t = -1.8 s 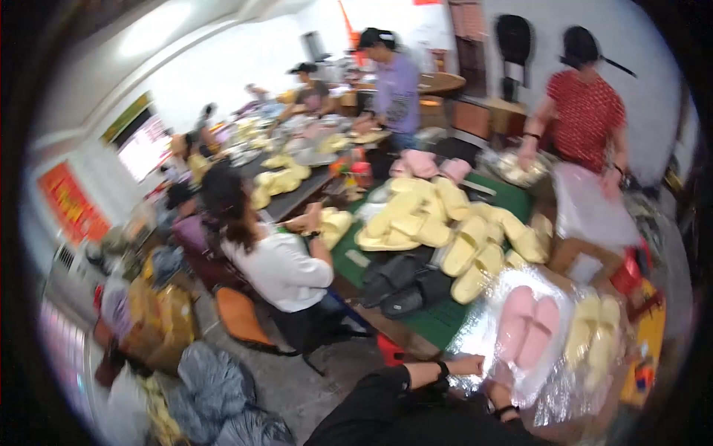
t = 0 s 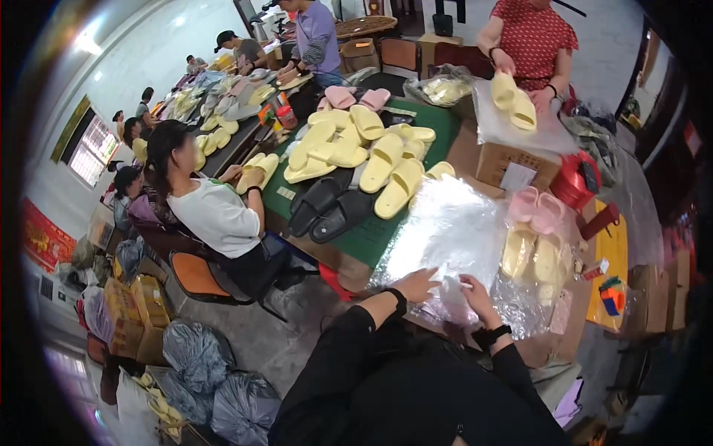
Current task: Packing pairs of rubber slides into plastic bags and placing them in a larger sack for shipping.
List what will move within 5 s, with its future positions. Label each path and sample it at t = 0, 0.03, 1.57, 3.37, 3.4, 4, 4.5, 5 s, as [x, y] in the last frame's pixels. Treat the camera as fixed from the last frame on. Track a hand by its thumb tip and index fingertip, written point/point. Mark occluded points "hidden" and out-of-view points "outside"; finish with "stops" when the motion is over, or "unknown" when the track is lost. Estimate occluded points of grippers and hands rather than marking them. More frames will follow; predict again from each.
pink slides in clear bag: [535, 211] [535, 211] [535, 211] [535, 211] [535, 211] [535, 211] [527, 192] [514, 222]
pair of black slides: [342, 216] [342, 216] [326, 208] hidden hidden [442, 163] stops
pair of yellow slides: [399, 187] [399, 187] [399, 187] [411, 143] [418, 151] [456, 249] [450, 246] [450, 246]
left hand: [429, 293]/[439, 279] [430, 292]/[441, 277] [360, 212]/[359, 208] [413, 153]/[409, 145] [422, 169]/[417, 158] [434, 260]/[439, 243] [444, 301]/[449, 299] [463, 316]/[467, 314]
right hand: [464, 284]/[464, 273] [455, 288]/[455, 277] [400, 259]/[401, 259] [420, 288]/[423, 283] [421, 290]/[425, 285] [493, 289]/[507, 290] [553, 210]/[554, 208] [537, 257]/[538, 259]

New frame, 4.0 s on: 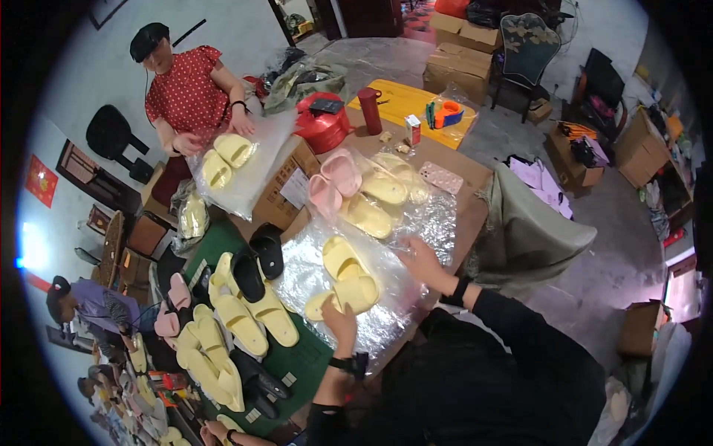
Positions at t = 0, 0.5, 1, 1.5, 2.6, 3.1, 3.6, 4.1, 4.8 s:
pink slides in clear bag: [334, 184] [310, 190] [336, 212] [329, 215] [350, 231] [343, 219] [409, 192] [557, 300] [561, 344]
bunch of bagged yellow and grey slides: [382, 195] [382, 195] [382, 195] [377, 187] [380, 190] [372, 184] [449, 144] [596, 243] [593, 303]
left hand: [349, 306]/[334, 297] [394, 306]/[393, 301] [414, 289]/[413, 284] [416, 309]/[416, 303] [401, 331]/[399, 329] [388, 359]/[388, 357] [406, 343]/[407, 340] [475, 311]/[479, 305] [482, 247]/[484, 239]
right hand: [395, 258]/[400, 242] [337, 172]/[335, 169] [378, 201]/[380, 198] [382, 188]/[382, 188] [425, 207]/[426, 205] [395, 171]/[395, 170] [484, 127]/[486, 127] [620, 276]/[625, 273] [611, 347]/[615, 348]

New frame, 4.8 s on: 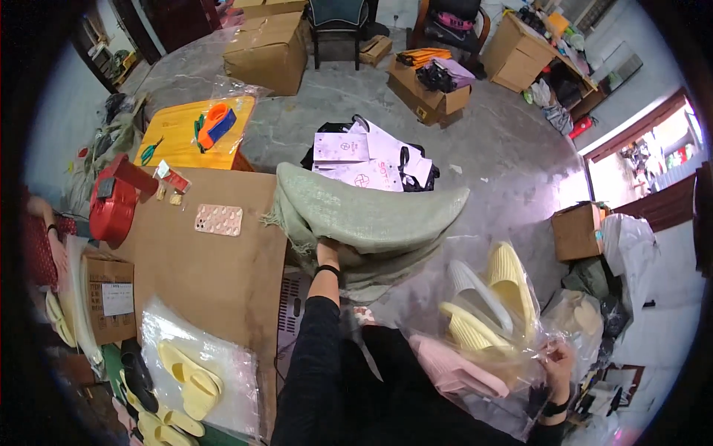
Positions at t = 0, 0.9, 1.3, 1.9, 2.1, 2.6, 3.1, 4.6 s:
pink slides in clear bag: [457, 369] [389, 343] [351, 394] [340, 309] [337, 302] hidden hidden hidden
bunch of bagged yellow and grey slides: [492, 307] [469, 289] [370, 371] [373, 314] [370, 309] [363, 322] [363, 322] hidden
large green woven sack: [368, 229] [327, 282] [372, 259] [375, 275] [384, 268] [372, 266] [377, 264] [370, 211]
clear plastic bag: hidden [470, 410] [435, 355] [425, 301] [431, 288] [428, 286] [439, 281] [116, 394]
left hand: [331, 252]/[332, 239] [336, 372]/[335, 371] [349, 392]/[351, 386] [348, 408]/[355, 401] [353, 406]/[361, 398] [356, 396]/[364, 386] [367, 396]/[374, 388] [253, 403]/[245, 398]
right hand: [535, 358]/[543, 356] [487, 346]/[491, 342] [395, 364]/[395, 358] [367, 295]/[369, 291] [368, 284]/[370, 281] [387, 328]/[377, 314] [418, 299]/[415, 296] [133, 374]/[110, 347]

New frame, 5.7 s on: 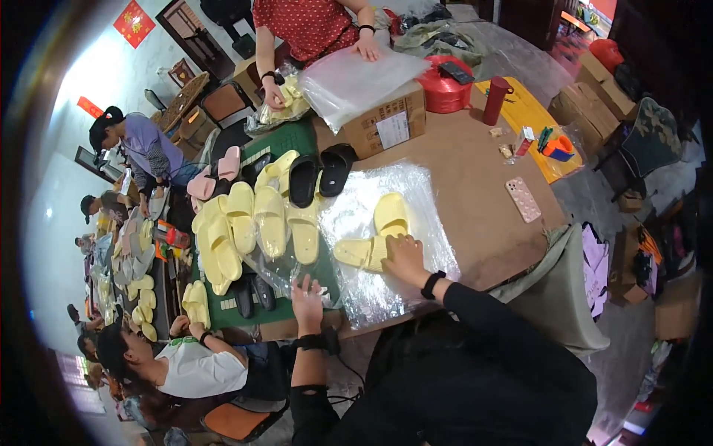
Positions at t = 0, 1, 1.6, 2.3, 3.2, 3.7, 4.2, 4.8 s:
pair of yellow slides: [377, 237] [407, 228] [405, 232] [493, 218] [481, 246] [479, 250] [451, 242] [416, 272]
clear plastic bag: [284, 259] [300, 240] [322, 232] [372, 221] [388, 222] [388, 228] [377, 233] [375, 228]
left hand: [297, 286]/[296, 278] [307, 278]/[309, 269] [316, 268]/[323, 261] [371, 247]/[379, 245] [401, 251]/[385, 245] [393, 255]/[376, 237] [348, 261]/[344, 251] [389, 301]/[391, 284]
right hand: [385, 259]/[390, 242] [401, 229]/[395, 221] [392, 247]/[396, 229] [480, 238]/[494, 222] [470, 263]/[485, 246] [470, 266]/[483, 248] [447, 259]/[456, 240] [429, 277]/[425, 264]

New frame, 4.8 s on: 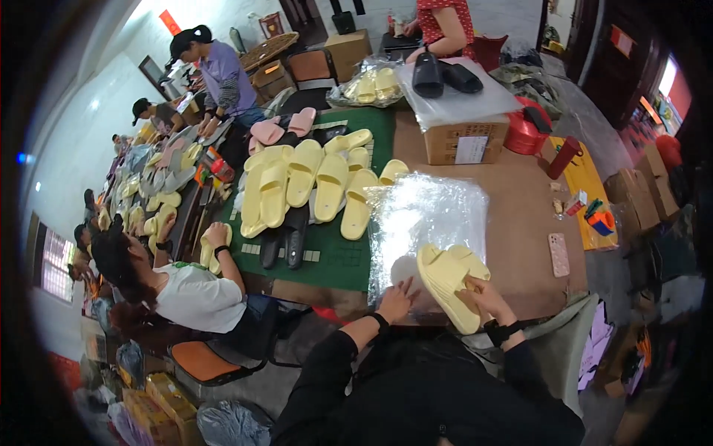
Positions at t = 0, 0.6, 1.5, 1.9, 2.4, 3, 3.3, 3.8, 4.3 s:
pair of yellow slides: [452, 283] [467, 279] [449, 250] [473, 263] [477, 295] [456, 324] [453, 326] [445, 326] [439, 315]
clear plastic bag: [426, 232] [422, 238] [412, 252] [422, 244] [427, 240] [431, 233] stops
left hand: [411, 304]/[419, 288] [397, 292]/[416, 277] [389, 279]/[395, 273] [415, 314]/[422, 306] [412, 304]/[421, 290] [406, 288]/[419, 277] [415, 281]/[420, 273] [419, 284]/[419, 273] [420, 263]/[427, 256]
right hand: [463, 292]/[462, 279] [483, 285]/[475, 279] [452, 252]/[457, 244] [475, 264]/[483, 253] [490, 302]/[485, 291] [469, 333]/[466, 320] [465, 334]/[461, 321] [460, 335]/[453, 321] [452, 325]/[450, 313]

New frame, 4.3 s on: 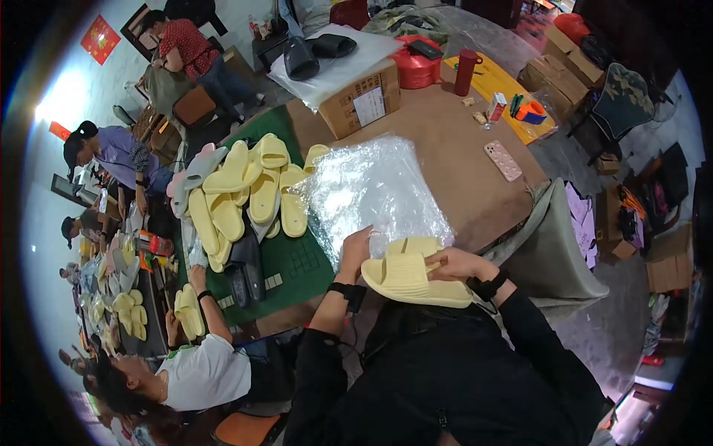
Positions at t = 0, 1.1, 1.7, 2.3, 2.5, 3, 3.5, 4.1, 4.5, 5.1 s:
pair of yellow slides: [412, 274] [401, 214] [398, 198] [380, 205] [380, 203] [376, 202] stops
clear plastic bag: [368, 201] [375, 213] [377, 204] [374, 205] stops
left hand: [369, 235]/[372, 226] [412, 266]/[417, 246] [380, 266]/[377, 241] [380, 254]/[371, 256] [379, 257]/[374, 260] [380, 264]/[378, 262] [384, 262]/[387, 266] stops
right hand: [430, 277]/[422, 266] [396, 237]/[394, 219] [393, 238]/[389, 220] [408, 245]/[410, 223] [409, 241]/[412, 222] [399, 247]/[401, 242] [394, 261]/[382, 247] [399, 249]/[396, 225] [408, 240]/[406, 219] [406, 246]/[403, 231]

